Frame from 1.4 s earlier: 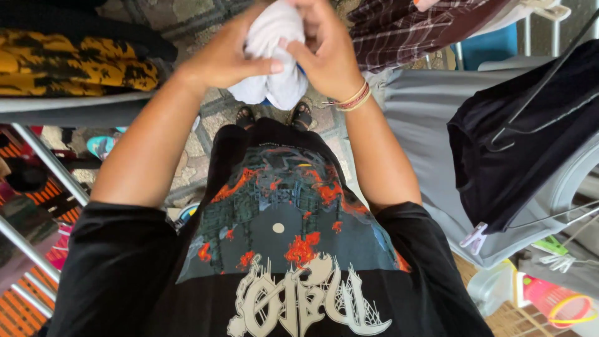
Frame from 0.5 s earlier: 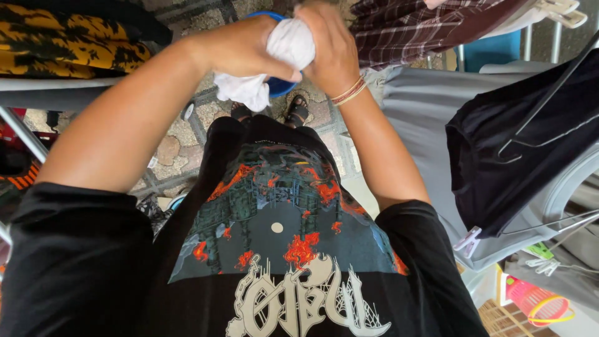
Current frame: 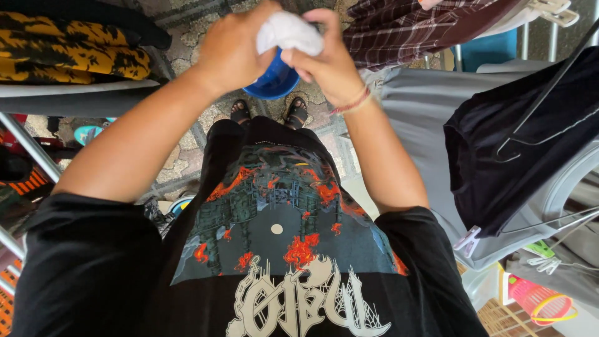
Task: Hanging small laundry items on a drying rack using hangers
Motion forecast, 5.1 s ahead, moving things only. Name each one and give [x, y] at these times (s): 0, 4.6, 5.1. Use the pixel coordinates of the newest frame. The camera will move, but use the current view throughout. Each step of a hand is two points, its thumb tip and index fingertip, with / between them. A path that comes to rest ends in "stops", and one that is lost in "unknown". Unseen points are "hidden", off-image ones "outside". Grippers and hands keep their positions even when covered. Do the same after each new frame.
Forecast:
right hand: [285, 55]/[309, 24] [273, 41]/[283, 37] [282, 40]/[298, 29]

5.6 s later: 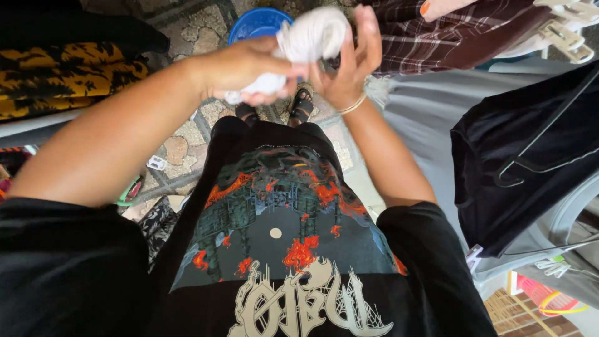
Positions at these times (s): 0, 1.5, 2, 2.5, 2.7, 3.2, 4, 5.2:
small white garment: [295, 45] [293, 25] [298, 23] [294, 14] [287, 17] [279, 37] [274, 55] [346, 55]
right hand: [306, 64]/[346, 33] [272, 39]/[279, 21] [274, 41]/[285, 35] [286, 25]/[289, 7] [289, 28]/[304, 11] [310, 49]/[323, 38] [278, 77]/[287, 50] [363, 65]/[374, 68]

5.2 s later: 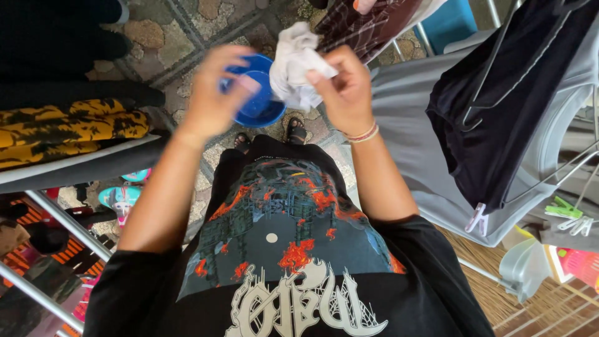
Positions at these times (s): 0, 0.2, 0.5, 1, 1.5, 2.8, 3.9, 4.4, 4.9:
small white garment: [298, 67] [305, 75] [306, 73] [294, 67] [272, 49] [324, 103] [292, 78] [306, 90] [305, 77]
dark gray clothes hanger: [510, 66] [510, 66] [510, 66] [510, 66] [510, 66] [510, 66] [510, 66] [527, 40] [477, 163]
left hand: [251, 79]/[244, 51] [299, 94]/[291, 76] [268, 79]/[275, 50] [245, 43]/[238, 46] [254, 40]/[261, 49] [320, 93]/[333, 69] [287, 80]/[285, 73] [285, 81]/[282, 81] [302, 65]/[300, 69]
right hand: [313, 72]/[324, 73] [321, 74]/[331, 73] [356, 69]/[368, 70] [365, 59]/[375, 62] [336, 65]/[343, 63] [324, 104]/[320, 88] [518, 67]/[571, 61] [537, 56]/[521, 53] [459, 157]/[441, 154]

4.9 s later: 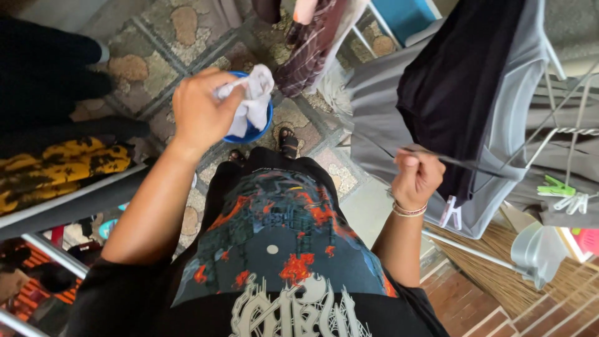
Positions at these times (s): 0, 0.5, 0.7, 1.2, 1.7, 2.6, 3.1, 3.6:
small white garment: [250, 98] [210, 80] [200, 89] [177, 98] [199, 106] [210, 108] [149, 107] [154, 97]
dark gray clothes hanger: [435, 159] [355, 121] [293, 96] [275, 109] [272, 109] [251, 118] [244, 108] [252, 110]
left hand: [244, 87]/[242, 91] [194, 69]/[198, 81] [186, 74]/[193, 76] [179, 89]/[183, 88] [182, 100]/[183, 106] [216, 137]/[228, 116] [247, 132]/[228, 94] [246, 125]/[250, 100]
right hand: [414, 156]/[400, 154] [383, 129]/[376, 131] [374, 125]/[363, 124] [344, 123]/[342, 122] [343, 117]/[342, 116] [292, 119]/[293, 118] [302, 114]/[300, 115] [285, 113]/[281, 112]

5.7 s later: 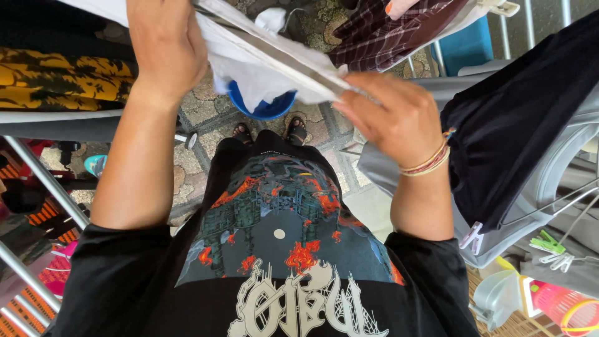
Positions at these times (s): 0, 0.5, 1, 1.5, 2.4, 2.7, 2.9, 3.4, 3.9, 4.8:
small white garment: [257, 56] [253, 65] [283, 74] [275, 49] [287, 71] [279, 68] [278, 63] [268, 62] [224, 62] outside
dark gray clothes hanger: [234, 36] [243, 44] [292, 59] [328, 47] [304, 57] [308, 54] [287, 40] [260, 34] [242, 35] outside
left hand: [174, 7]/[180, 19] [214, 25]/[243, 24] [290, 73]/[299, 36] [182, 0]/[186, 12] [273, 51]/[276, 36] [254, 43]/[248, 45] [227, 27]/[223, 29] [196, 21]/[186, 26] [183, 15]/[180, 20] outside
right hand: [332, 108]/[349, 97] [323, 107]/[325, 74] [307, 70]/[310, 61] [358, 62]/[366, 54] [346, 73]/[345, 65] [352, 72]/[353, 63] [374, 72]/[383, 60] [354, 96]/[363, 61] [297, 68]/[303, 62] outside

